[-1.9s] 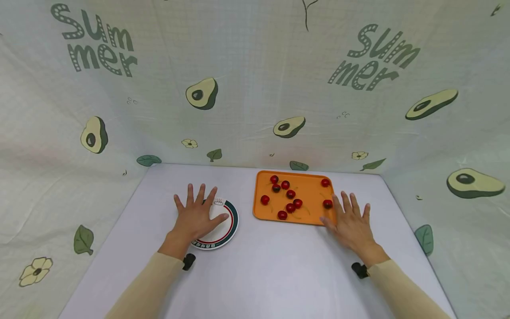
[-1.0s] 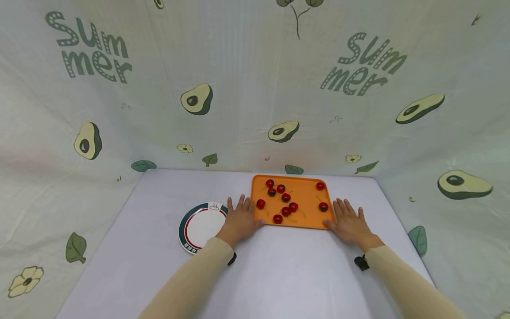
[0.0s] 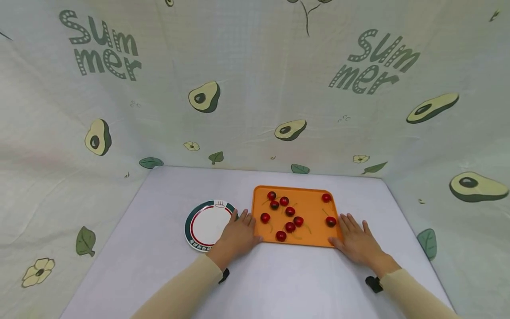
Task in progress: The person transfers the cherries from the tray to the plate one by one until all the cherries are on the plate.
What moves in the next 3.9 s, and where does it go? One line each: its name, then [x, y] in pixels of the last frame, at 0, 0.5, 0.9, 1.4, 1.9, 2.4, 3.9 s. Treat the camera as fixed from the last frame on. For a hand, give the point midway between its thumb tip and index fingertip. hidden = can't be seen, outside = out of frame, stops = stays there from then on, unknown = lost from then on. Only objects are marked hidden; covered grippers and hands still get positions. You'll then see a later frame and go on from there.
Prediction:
left hand: [259, 232] [256, 243] [242, 237] [189, 215] [194, 219] [195, 223] [194, 224]
right hand: [338, 232] [338, 240] [338, 240] [338, 240] [338, 240] [337, 239] [336, 215]

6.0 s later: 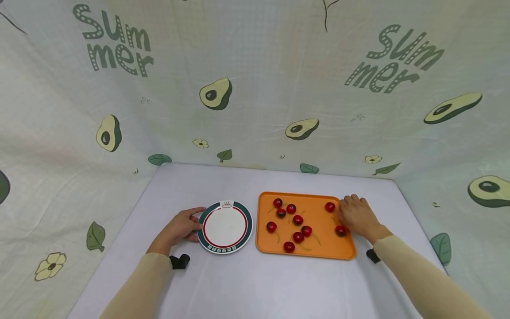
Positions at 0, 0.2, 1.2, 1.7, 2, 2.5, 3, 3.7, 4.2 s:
red cherry: [330, 206] [326, 203] [238, 207] [216, 219] [210, 222] stops
right hand: [345, 213] [341, 208] [249, 208] [225, 218] [220, 221] [224, 218] [264, 211] [311, 208] [306, 213]

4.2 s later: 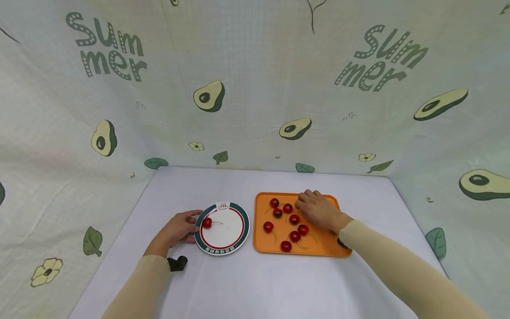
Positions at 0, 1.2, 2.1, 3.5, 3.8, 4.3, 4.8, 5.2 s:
red cherry: [294, 219] [293, 215] [294, 204] [217, 209] [215, 211] stops
right hand: [302, 212] [305, 213] [308, 204] [228, 209] stops

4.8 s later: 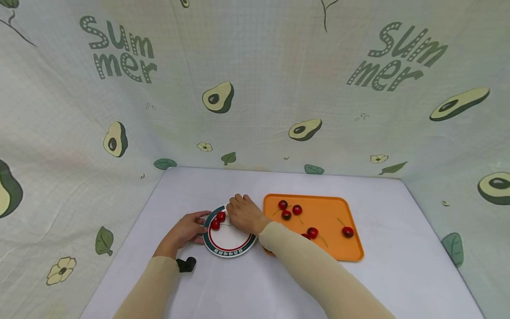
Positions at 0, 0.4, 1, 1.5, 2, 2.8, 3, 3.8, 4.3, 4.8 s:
red cherry: [312, 232] [312, 232] [312, 232] [312, 232] [312, 232] [312, 232] [312, 232] [312, 232] [311, 219] [292, 209]
right hand: [232, 214] [235, 213] [271, 209] [317, 208] [336, 215] [329, 240] [330, 239] [330, 236] [330, 222] [309, 211]

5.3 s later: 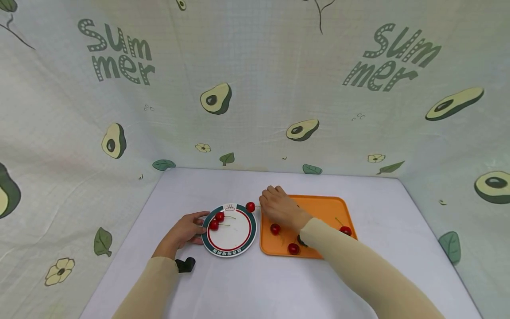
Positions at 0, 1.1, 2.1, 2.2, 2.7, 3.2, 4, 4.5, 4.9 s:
red cherry: [250, 206] [228, 211] stops
red cherry: [295, 210] [295, 210] [295, 210] [295, 210] [295, 210] [295, 210] [293, 211] [281, 204] [254, 211]
right hand: [266, 209] [241, 211] [290, 213] [297, 216] [314, 217] [311, 219] [313, 214] [300, 206] [272, 211]

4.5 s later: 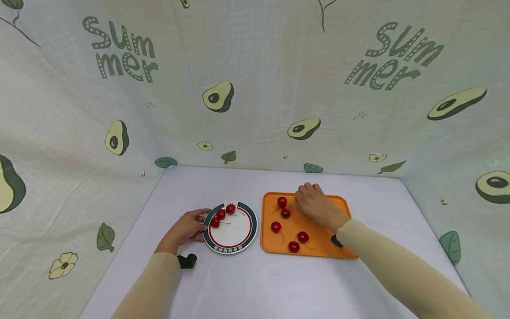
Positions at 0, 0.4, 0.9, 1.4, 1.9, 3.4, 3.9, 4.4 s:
red cherry: [282, 202] [255, 209] [228, 227] [220, 232] stops
right hand: [301, 204] [273, 209] [245, 223] [236, 228] [231, 232] [307, 236] [315, 235] [314, 236]

